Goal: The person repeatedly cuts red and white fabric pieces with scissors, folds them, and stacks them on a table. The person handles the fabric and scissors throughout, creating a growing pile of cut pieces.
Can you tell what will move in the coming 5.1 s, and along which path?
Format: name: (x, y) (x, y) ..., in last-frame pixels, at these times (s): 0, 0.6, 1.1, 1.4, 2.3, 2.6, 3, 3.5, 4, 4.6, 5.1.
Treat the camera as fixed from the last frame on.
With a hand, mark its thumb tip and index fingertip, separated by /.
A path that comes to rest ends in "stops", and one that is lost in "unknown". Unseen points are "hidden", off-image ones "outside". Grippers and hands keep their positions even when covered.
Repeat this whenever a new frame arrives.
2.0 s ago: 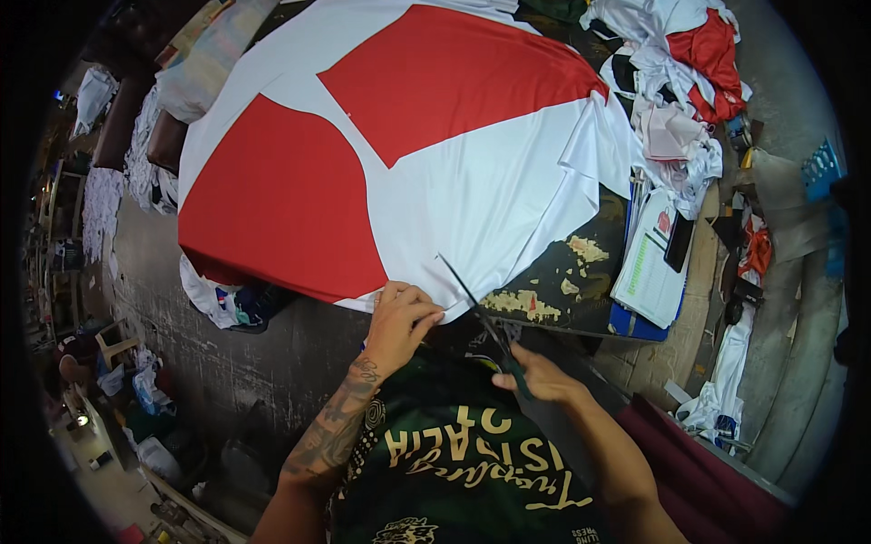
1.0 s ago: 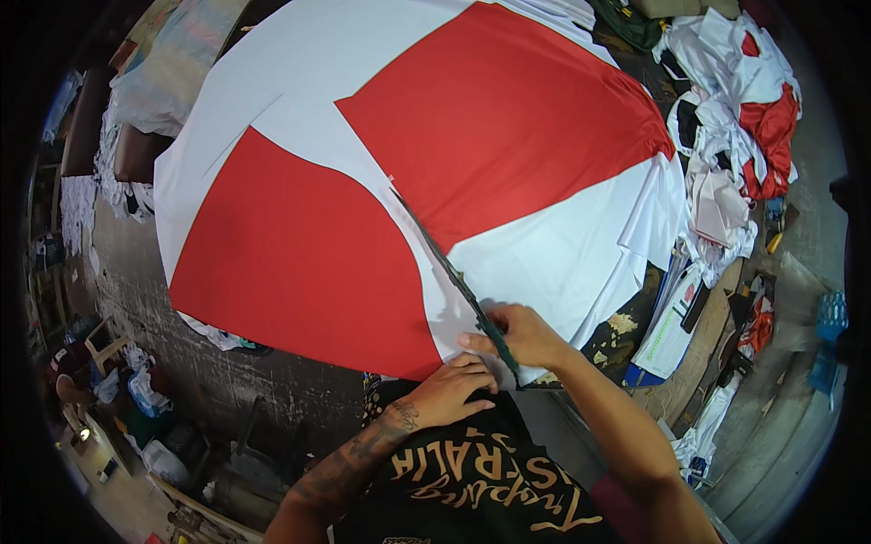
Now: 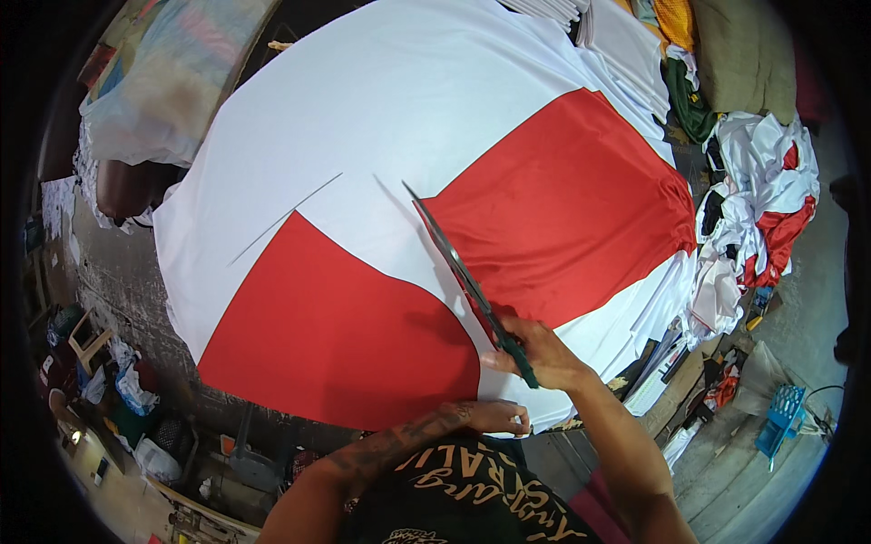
large green-handled scissors: (476, 296) (413, 200) (621, 289) (654, 381) (649, 388) stops
white fabric piece with red panel: (333, 320) (327, 316) (384, 370) (384, 370) (454, 325) (476, 260) (460, 235) (467, 336) (476, 243) (461, 230) (475, 226)
white fabric piece with red panel: (565, 211) (565, 211) (568, 210) (595, 242) (737, 269) stops
left hand: (527, 431)/(521, 431) (528, 430)/(523, 415) (476, 204)/(446, 157) (571, 331)/(589, 307) (380, 235)/(356, 186) (433, 83)/(413, 26) (225, 365)/(224, 359) (249, 437)/(221, 414) (287, 98)/(274, 112) (351, 34)/(330, 29) (239, 229)/(216, 219)
right hand: (477, 365)/(506, 355) (400, 251)/(454, 268) (581, 323)/(587, 327) (627, 391)/(642, 390) (564, 332)/(589, 303) (642, 219)/(669, 190) (505, 425)/(509, 423) (553, 456)/(559, 442) (688, 333)/(677, 340) (662, 221)/(657, 229) (610, 341)/(622, 335)

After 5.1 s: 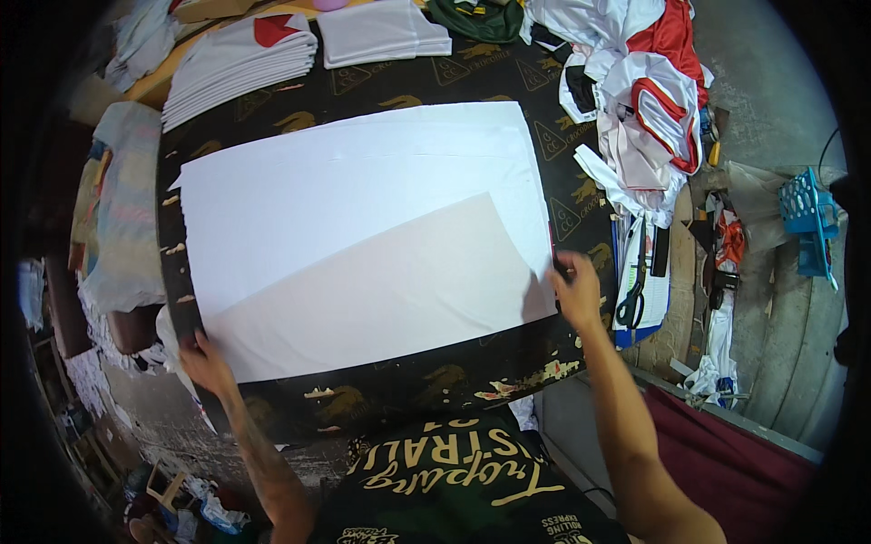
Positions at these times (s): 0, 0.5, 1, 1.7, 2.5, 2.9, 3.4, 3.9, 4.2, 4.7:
white fabric piece with red panel: (374, 242) (374, 265) (384, 262) (395, 292) stops
white fabric piece with red panel: (653, 116) (653, 116) (653, 116) (651, 104) (734, 418) (537, 486) (502, 462) (473, 472) (494, 460) (472, 428)
left hand: (201, 324)/(188, 325) (247, 396)/(228, 395) (226, 329)/(216, 325) (314, 277)/(296, 249) unknown
right hand: (548, 267)/(558, 255) (560, 325)/(567, 323) (602, 241)/(605, 243) (685, 110)/(694, 109) unknown

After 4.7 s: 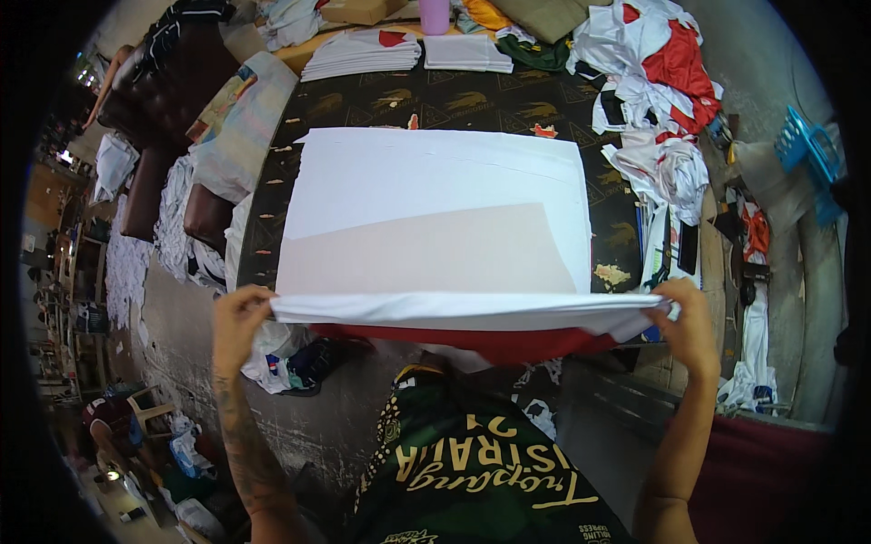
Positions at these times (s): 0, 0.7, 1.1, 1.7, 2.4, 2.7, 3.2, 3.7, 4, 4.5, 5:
white fabric piece with red panel: (470, 320) (471, 310) (423, 202) (411, 209) (432, 260) (431, 256) (425, 218) (432, 211) (430, 210) (428, 209) (440, 212)
left hand: (264, 304)/(267, 302) (313, 327)/(326, 314) (236, 143)/(226, 139) (316, 145)/(312, 135) (343, 351)/(363, 342) (337, 349)/(342, 346) (296, 220)/(294, 221) (329, 156)/(325, 156) (322, 164)/(315, 159) (321, 149)/(316, 144) (337, 135)/(327, 122)
right hand: (653, 312)/(655, 299) (659, 305)/(653, 293) (660, 159)/(664, 146) (576, 164)/(582, 159) (526, 369)/(535, 358) (528, 381)/(533, 368) (590, 259)/(593, 252) (568, 206)/(575, 200) (539, 203)/(547, 196) (550, 173)/(557, 175) (551, 176)/(559, 167)

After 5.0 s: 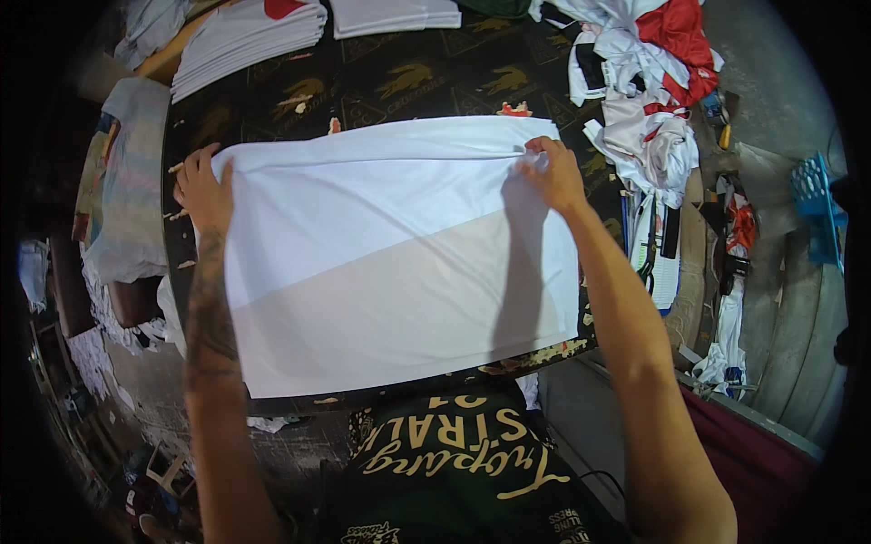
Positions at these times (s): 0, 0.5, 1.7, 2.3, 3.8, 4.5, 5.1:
white fabric piece with red panel: (401, 258) (390, 251) (380, 275) (383, 273) (442, 268) (377, 283) (424, 270)
left hand: (236, 164)/(218, 151) (507, 206)/(510, 169) (239, 376)/(230, 371) (246, 381)/(237, 378) (511, 354)/(510, 345) (244, 381)/(241, 386) (514, 353)/(515, 340)
right hand: (525, 168)/(533, 154) (547, 326)/(560, 323) (601, 307)/(603, 311) (587, 316)/(589, 320) (628, 288)/(640, 277) (558, 322)/(565, 326) (626, 289)/(640, 276)

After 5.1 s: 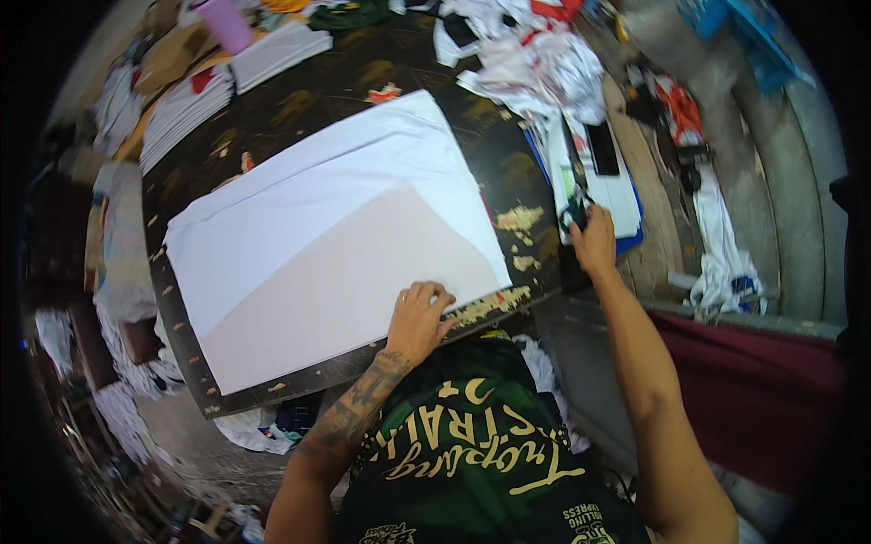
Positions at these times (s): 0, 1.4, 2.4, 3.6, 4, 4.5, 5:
large green-handled scissors: (577, 188) (518, 314) (463, 250) (444, 162) (394, 188) (344, 219) (302, 249)
white fabric piece with red panel: (333, 252) (355, 254) (339, 260) (348, 281) (340, 287) (333, 294) (339, 306)
left hand: (450, 318)/(445, 303) (472, 315)/(475, 298) (476, 324)/(476, 306) (438, 243)/(420, 222) (444, 240)/(424, 219) (447, 236)/(428, 213) (452, 230)/(431, 212)
right hand: (574, 225)/(587, 208) (523, 367)/(554, 362) (469, 299)/(499, 308) (485, 169)/(487, 140) (438, 195)/(450, 160) (382, 224)/(395, 185) (336, 253)/(340, 214)

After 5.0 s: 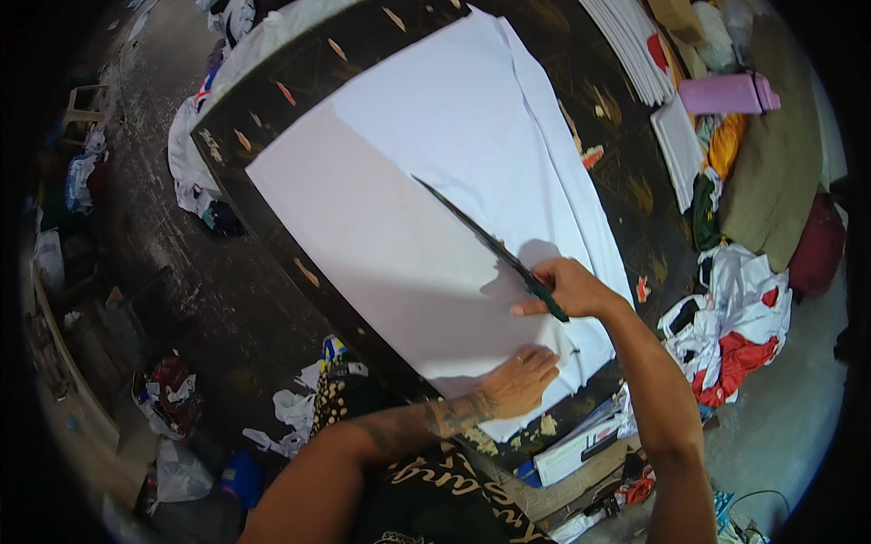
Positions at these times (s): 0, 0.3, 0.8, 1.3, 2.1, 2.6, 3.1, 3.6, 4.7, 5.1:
large green-handled scissors: (506, 258) (480, 234) (414, 187) (606, 421) (584, 451) stops
white fabric piece with red panel: (408, 258) (409, 257) (409, 248) (449, 293) (416, 270) (413, 237) (406, 201) (726, 172) (690, 240) (690, 240)
white fabric offcut: hidden hidden (486, 117) (578, 256) (656, 390) stops
left hand: (538, 392)/(551, 369) (536, 397)/(551, 372) (539, 384)/(552, 370) (546, 234)/(554, 174) (459, 409)/(450, 404) (396, 357)/(390, 334) (352, 218)/(325, 191) (734, 161)/(740, 125) (692, 184)/(690, 164) (715, 170)/(716, 157)
right hand: (516, 315)/(553, 304) (482, 293)/(530, 285) (407, 243)/(462, 244) (573, 431)/(580, 438) (536, 371)/(538, 360) (490, 331)/(493, 310) (547, 247)/(583, 231) (543, 293)/(583, 295) (536, 287)/(573, 288) (532, 294)/(573, 292)

